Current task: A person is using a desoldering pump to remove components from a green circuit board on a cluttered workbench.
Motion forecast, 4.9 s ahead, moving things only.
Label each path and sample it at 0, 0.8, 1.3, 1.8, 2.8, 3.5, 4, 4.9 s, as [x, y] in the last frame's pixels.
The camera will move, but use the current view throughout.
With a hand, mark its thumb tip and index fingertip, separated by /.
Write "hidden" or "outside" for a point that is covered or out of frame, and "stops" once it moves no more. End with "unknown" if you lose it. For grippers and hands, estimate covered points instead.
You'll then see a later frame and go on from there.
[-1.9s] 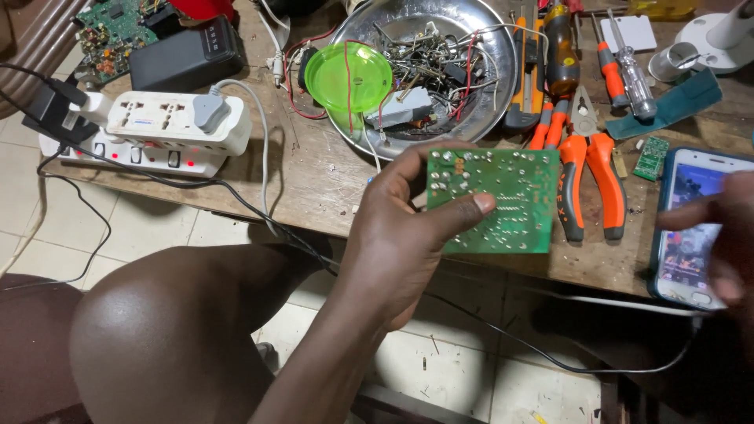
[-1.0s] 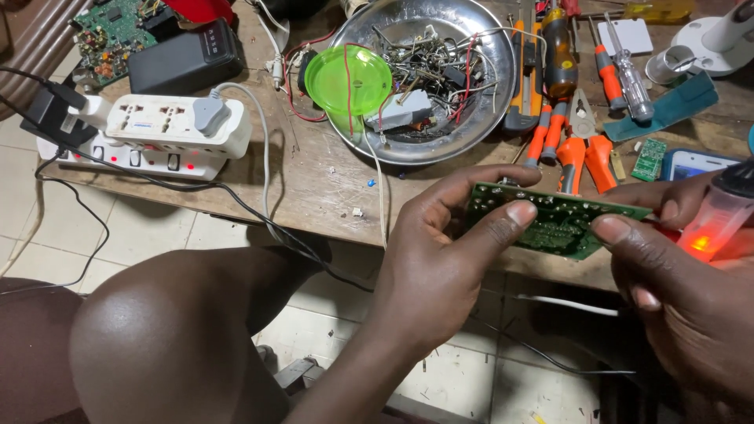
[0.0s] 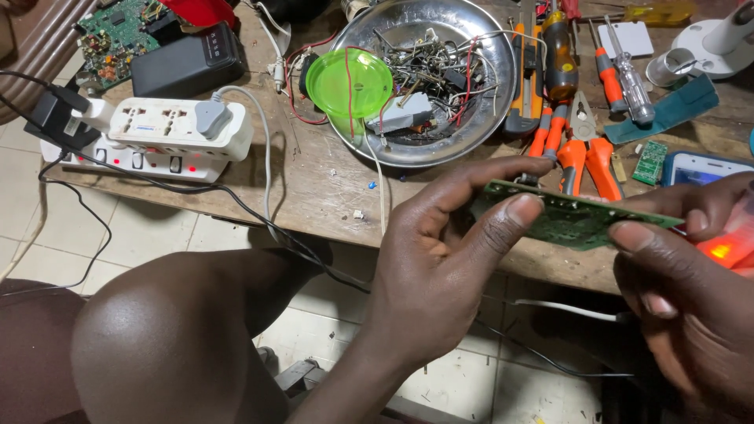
green circuit board: [575, 218] [580, 235] [609, 234] [589, 240] [547, 239] [555, 234] [438, 154] [407, 124]
soldering iron with glowing red handle: [733, 239] [738, 240] hidden hidden [706, 236] [711, 245] [611, 222] [558, 240]
left hand: [532, 202]/[543, 165] [524, 208]/[520, 165] [463, 271]/[480, 258] [486, 183]/[479, 163] [508, 194]/[503, 169] [513, 197]/[522, 172] [409, 148]/[402, 124] [389, 199]/[396, 122]
right hand: [625, 235]/[698, 221] [646, 214]/[705, 212] [680, 213]/[746, 243] [663, 218]/[729, 265] [608, 234]/[669, 232] [620, 229]/[677, 227] [595, 229]/[562, 241] [545, 263]/[561, 312]

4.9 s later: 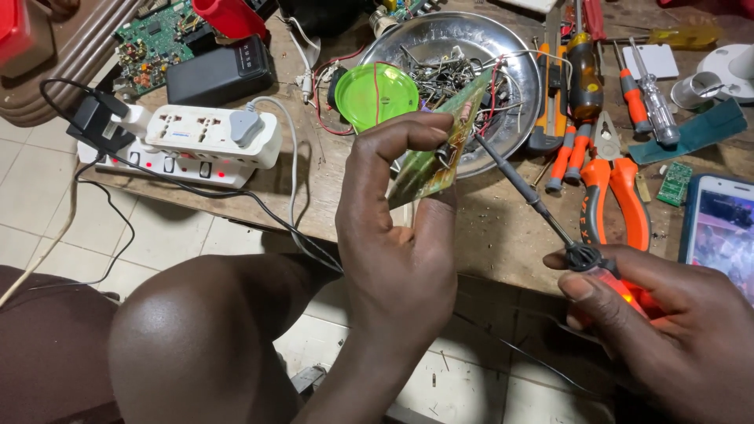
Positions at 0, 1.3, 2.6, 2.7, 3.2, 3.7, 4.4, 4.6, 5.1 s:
green circuit board: [448, 141] [475, 163] [490, 183] [495, 200] [507, 238] [491, 226] stops
soldering iron with glowing red handle: [583, 257] [581, 255] [593, 262] [601, 265] [641, 220] [691, 284] [654, 307] stops
left hand: [424, 212]/[438, 140] [451, 158]/[428, 115] [467, 167]/[468, 112] [466, 172]/[465, 118] [517, 206]/[494, 183] [487, 221]/[480, 184] [485, 226]/[472, 192] [481, 228]/[472, 188] [479, 230]/[470, 197]
right hand: [570, 280]/[585, 329] [578, 276]/[539, 263] [591, 280]/[559, 285] [602, 284]/[568, 283] [556, 265]/[566, 272] [700, 310]/[688, 294] [665, 326]/[677, 303] [664, 324]/[674, 304] [665, 325]/[665, 313]

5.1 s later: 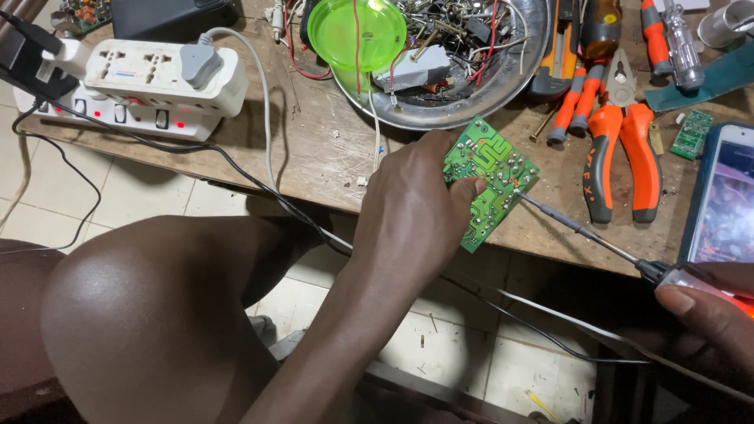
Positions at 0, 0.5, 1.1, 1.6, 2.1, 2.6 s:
soldering iron with glowing red handle: [654, 272] [649, 274] [648, 263] [639, 260] [638, 271] [640, 283]
left hand: [473, 186]/[464, 148] [473, 184]/[468, 157] [472, 186]/[467, 149] [468, 181]/[456, 146] [479, 184]/[451, 163] [463, 191]/[456, 167]
right hand: [666, 288]/[666, 276] [662, 292]/[665, 272] [656, 278]/[654, 291] [644, 276]/[664, 255] [643, 287]/[661, 272] [645, 292]/[652, 278]

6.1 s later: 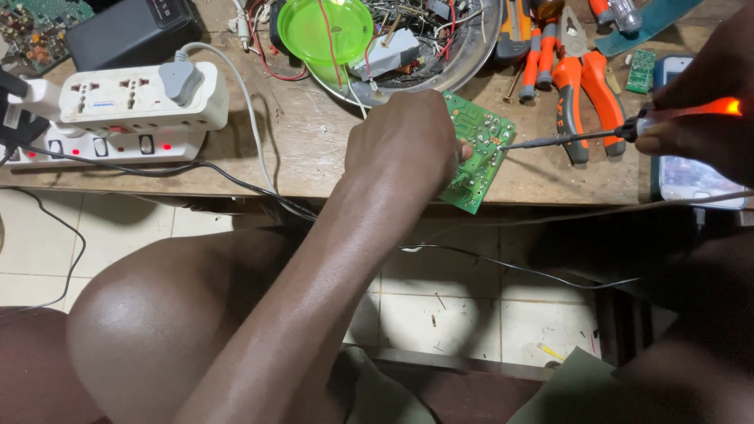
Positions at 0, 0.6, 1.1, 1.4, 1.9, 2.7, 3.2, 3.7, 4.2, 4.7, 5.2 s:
soldering iron with glowing red handle: [631, 130] [635, 130] [633, 130] [634, 131] [634, 132] [636, 134] [636, 154] [636, 176] [625, 209] [618, 212] [615, 216]
left hand: [467, 153]/[433, 142] [467, 153]/[435, 140] [468, 151]/[435, 139] [469, 152]/[436, 139] [468, 153]/[435, 142] [468, 153]/[438, 141] [466, 151]/[436, 137] [467, 153]/[438, 142] [468, 154]/[439, 142] [464, 156]/[441, 141] [429, 128]/[439, 129]
right hand: [640, 140]/[663, 99] [637, 143]/[655, 111] [637, 141]/[662, 102] [634, 140]/[655, 108] [636, 140]/[654, 109] [641, 138]/[655, 121] unknown

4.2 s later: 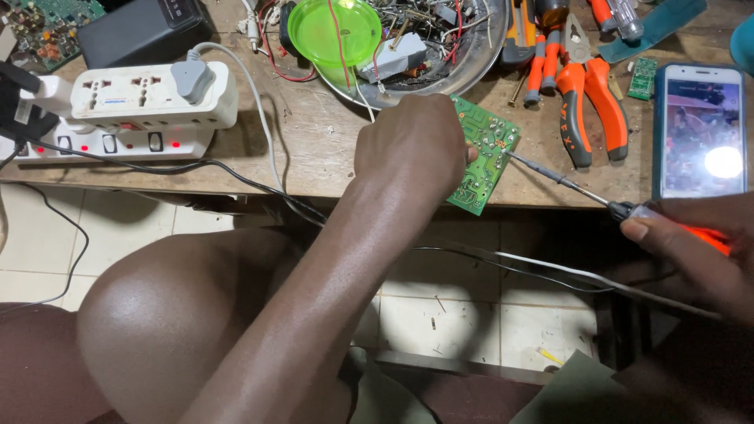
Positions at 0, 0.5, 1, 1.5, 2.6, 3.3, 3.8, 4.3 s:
green circuit board: [483, 154] [484, 155] [490, 151] [488, 150] [494, 147] [495, 146] [495, 146] [461, 82]
soldering iron with glowing red handle: [623, 212] [617, 215] [614, 219] [614, 219] [630, 213] [626, 214] [650, 198] [707, 3]
left hand: [470, 156]/[442, 144] [467, 158]/[444, 143] [432, 131]/[442, 132] [430, 135]/[441, 133] [440, 139]/[440, 117] [440, 140]/[442, 112] [501, 149]/[471, 113] [471, 77]/[446, 69]
right hand: [627, 223]/[617, 244] [624, 227]/[623, 263] [618, 235]/[631, 273] [620, 236]/[659, 279] [635, 224]/[629, 243] [634, 222]/[626, 240] [664, 210]/[671, 199] [689, 18]/[695, 39]

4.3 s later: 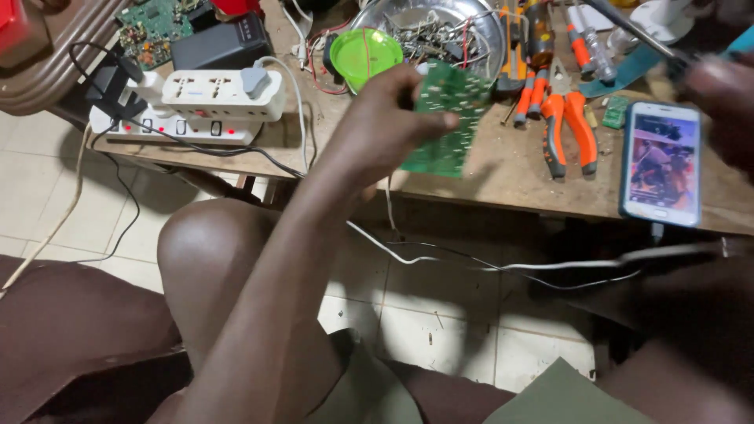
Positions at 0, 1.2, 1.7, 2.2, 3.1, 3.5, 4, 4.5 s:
green circuit board: [445, 121] [539, 146] [515, 174] [507, 176] stops
soldering iron with glowing red handle: [683, 61] [665, 162] [616, 146] [608, 144] stops
left hand: [455, 117]/[431, 109] [371, 81]/[363, 71] [394, 165]/[382, 174] [380, 163]/[387, 168] [414, 122]/[420, 111] [412, 124]/[420, 118] [414, 127]/[417, 131] [402, 122]/[417, 107]
right hand: [666, 74]/[673, 93] [579, 162]/[637, 166] [545, 177]/[570, 190] [542, 185]/[568, 186] [549, 178]/[573, 193] stops

